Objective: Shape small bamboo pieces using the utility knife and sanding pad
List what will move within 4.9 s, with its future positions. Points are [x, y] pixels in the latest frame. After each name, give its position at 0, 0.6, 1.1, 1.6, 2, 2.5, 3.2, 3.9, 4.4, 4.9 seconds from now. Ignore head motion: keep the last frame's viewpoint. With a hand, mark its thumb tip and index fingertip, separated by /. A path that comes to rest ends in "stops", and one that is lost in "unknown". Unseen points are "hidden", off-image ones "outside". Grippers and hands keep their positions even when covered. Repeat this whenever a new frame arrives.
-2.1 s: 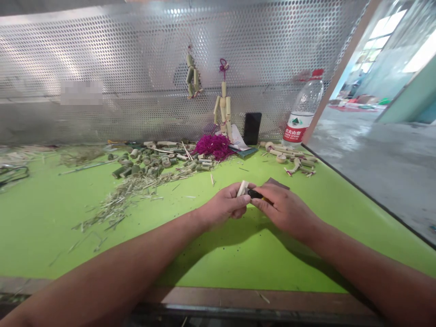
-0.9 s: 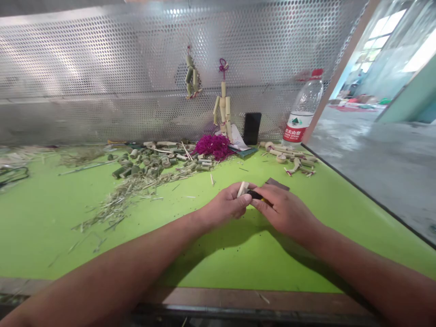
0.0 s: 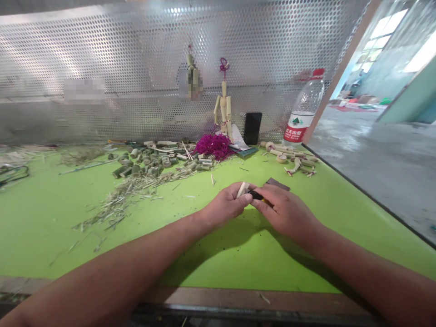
black and yellow utility knife: [259, 196] [258, 197] [258, 197] [259, 197] [259, 197] [260, 198] [260, 196] [260, 197] [262, 195] [270, 196]

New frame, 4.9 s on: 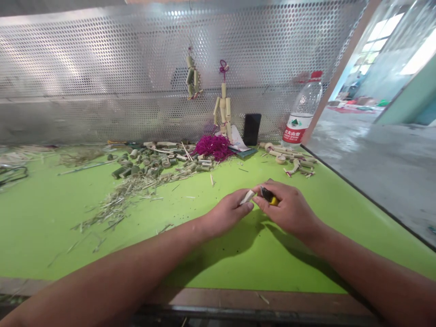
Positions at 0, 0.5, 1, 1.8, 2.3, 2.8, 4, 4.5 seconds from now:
short pale bamboo piece: [247, 197] [246, 201] [248, 202] [242, 189] stops
black and yellow utility knife: [269, 196] [267, 201] [270, 196] [260, 199] stops
left hand: [256, 203]/[259, 203] [257, 208]/[256, 211] [257, 208]/[253, 213] [254, 204]/[255, 184] [256, 199]/[257, 196] stops
right hand: [256, 197]/[253, 195] [259, 202]/[261, 207] [262, 197]/[271, 206] [248, 203]/[253, 204] [249, 205]/[248, 199] [250, 206]/[250, 204] [250, 204]/[249, 200] [249, 205]/[251, 205]

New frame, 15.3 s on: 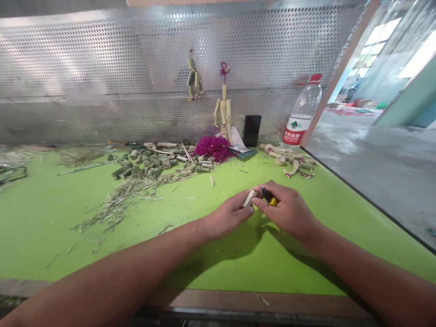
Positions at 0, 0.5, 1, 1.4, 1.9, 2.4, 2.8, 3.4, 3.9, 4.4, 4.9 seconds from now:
short pale bamboo piece: [249, 198] [248, 198] [249, 197] [249, 197] [251, 197] [232, 188] [224, 171] [233, 192] [236, 196] [235, 199] [236, 201]
black and yellow utility knife: [269, 196] [271, 196] [269, 196] [268, 197] [269, 196] [282, 191] [281, 179] [249, 196] [249, 191] stops
left hand: [260, 208]/[265, 197] [258, 207]/[263, 202] [257, 209]/[261, 203] [259, 209]/[262, 203] [259, 208]/[264, 200] [235, 178]/[240, 186] [231, 155]/[237, 157] [236, 184]/[237, 179] [238, 186]/[240, 185] [240, 186]/[240, 190] [241, 187]/[241, 191]
right hand: [255, 199]/[255, 196] [258, 196]/[256, 198] [258, 197]/[257, 198] [257, 198]/[260, 204] [261, 197]/[270, 206] [263, 179]/[269, 184] [261, 164]/[263, 164] [249, 197]/[250, 200] [247, 193]/[247, 196] [247, 192]/[248, 195] [246, 194]/[249, 198]

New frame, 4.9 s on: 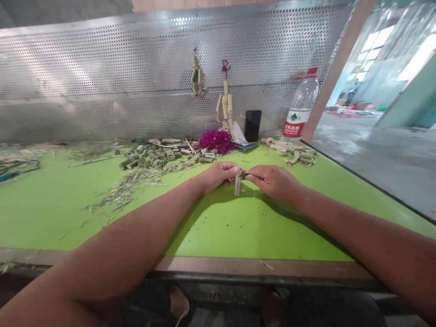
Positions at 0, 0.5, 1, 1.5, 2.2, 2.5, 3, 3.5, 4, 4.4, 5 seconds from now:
short pale bamboo piece: [238, 184] [238, 184] [238, 184] [238, 185] [238, 183] [238, 183] [238, 183] [238, 182] [237, 178] [237, 174] [241, 176]
black and yellow utility knife: [250, 175] [250, 175] [250, 175] [249, 175] [245, 192] [246, 184] [245, 184] [244, 190] [247, 181] [257, 179] [256, 180]
left hand: [242, 169]/[243, 176] [243, 169]/[243, 176] [243, 169]/[243, 176] [243, 170]/[242, 177] [242, 169]/[242, 175] [242, 169]/[242, 175] [242, 168]/[241, 175] [242, 168]/[241, 174] [240, 163]/[239, 170] [239, 159]/[237, 165] [242, 160]/[239, 166]
right hand: [248, 177]/[251, 183] [248, 176]/[251, 183] [248, 176]/[253, 183] [247, 177]/[252, 184] [245, 191]/[252, 195] [246, 187]/[253, 190] [244, 186]/[252, 191] [243, 190]/[251, 194] [244, 184]/[254, 186] [248, 184]/[253, 187] [253, 185]/[259, 189]

